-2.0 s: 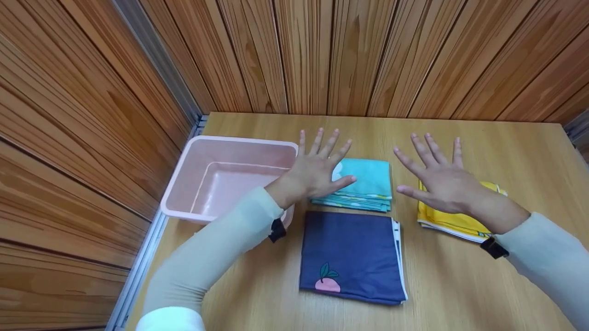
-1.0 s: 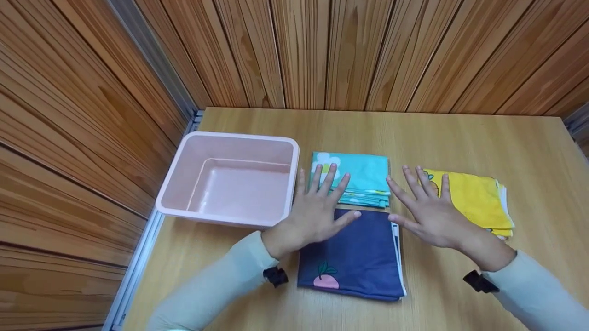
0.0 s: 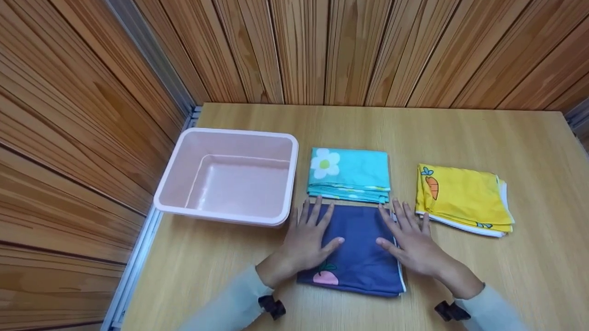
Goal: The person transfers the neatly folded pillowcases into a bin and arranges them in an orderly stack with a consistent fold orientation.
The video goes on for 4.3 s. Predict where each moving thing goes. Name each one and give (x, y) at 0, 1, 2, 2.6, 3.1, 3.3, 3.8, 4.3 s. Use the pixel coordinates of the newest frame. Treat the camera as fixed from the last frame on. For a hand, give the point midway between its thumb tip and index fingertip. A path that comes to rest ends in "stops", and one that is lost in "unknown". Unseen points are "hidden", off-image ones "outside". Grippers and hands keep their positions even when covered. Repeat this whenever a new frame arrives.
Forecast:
left hand: (342, 223) (335, 235) (326, 228) (323, 223) (318, 216) (312, 214) (314, 214) (316, 220)

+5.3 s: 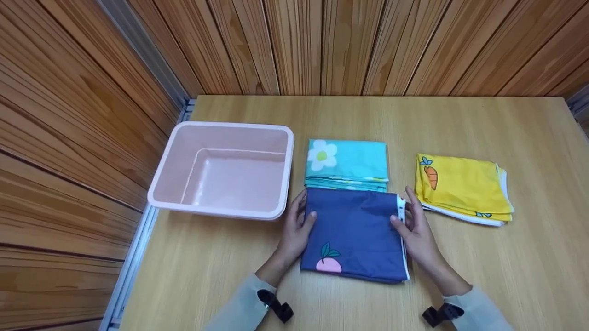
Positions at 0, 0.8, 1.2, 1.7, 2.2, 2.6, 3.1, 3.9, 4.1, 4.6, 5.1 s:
navy pillowcase with peach print: (354, 234) (354, 235) (354, 236) (353, 235) (354, 234) (356, 229) (359, 221) (364, 214) (365, 211) (367, 202) (365, 194)
left hand: (314, 201) (328, 219) (326, 219) (326, 218) (327, 215) (326, 209) (327, 203) (328, 194) (328, 192) (327, 182) unknown
right hand: (403, 202) (381, 225) (385, 223) (386, 222) (389, 219) (390, 213) (396, 205) (402, 195) (404, 193) (407, 183) (408, 175)

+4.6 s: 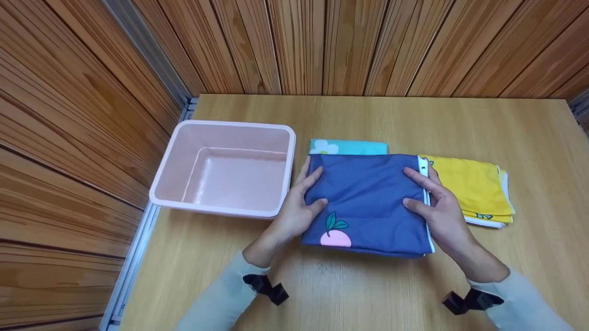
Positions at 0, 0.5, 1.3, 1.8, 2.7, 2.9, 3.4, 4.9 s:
navy pillowcase with peach print: (368, 202) (366, 194) (357, 184) (345, 178) (325, 167) (320, 168) (308, 169) (276, 161)
right hand: (408, 184) (409, 176) (401, 164) (390, 159) (368, 145) (364, 146) (351, 148) unknown

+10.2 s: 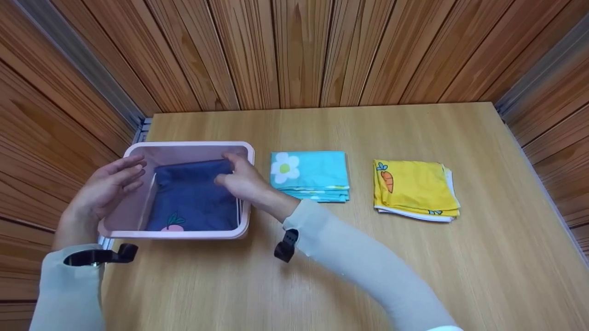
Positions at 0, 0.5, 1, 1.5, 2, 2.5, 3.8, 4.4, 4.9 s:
left hand: (147, 161) (153, 158) (164, 157) (171, 161) (191, 163) (218, 159) (279, 165) (303, 177) (306, 176)
right hand: (224, 165) (226, 162) (232, 162) (238, 164) (252, 167) (269, 164) (321, 162) unknown

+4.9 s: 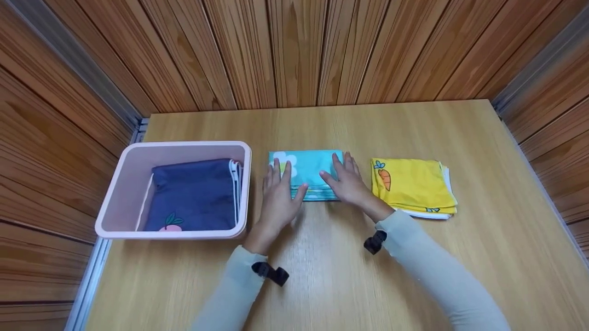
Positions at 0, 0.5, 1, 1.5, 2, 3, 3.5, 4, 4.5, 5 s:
left hand: (303, 175) (290, 172) (286, 173) (280, 171) (281, 175) (281, 172) (284, 167) (297, 169) (299, 173) unknown
right hand: (332, 163) (340, 161) (343, 160) (347, 161) (348, 167) (350, 169) (349, 164) (337, 169) stops

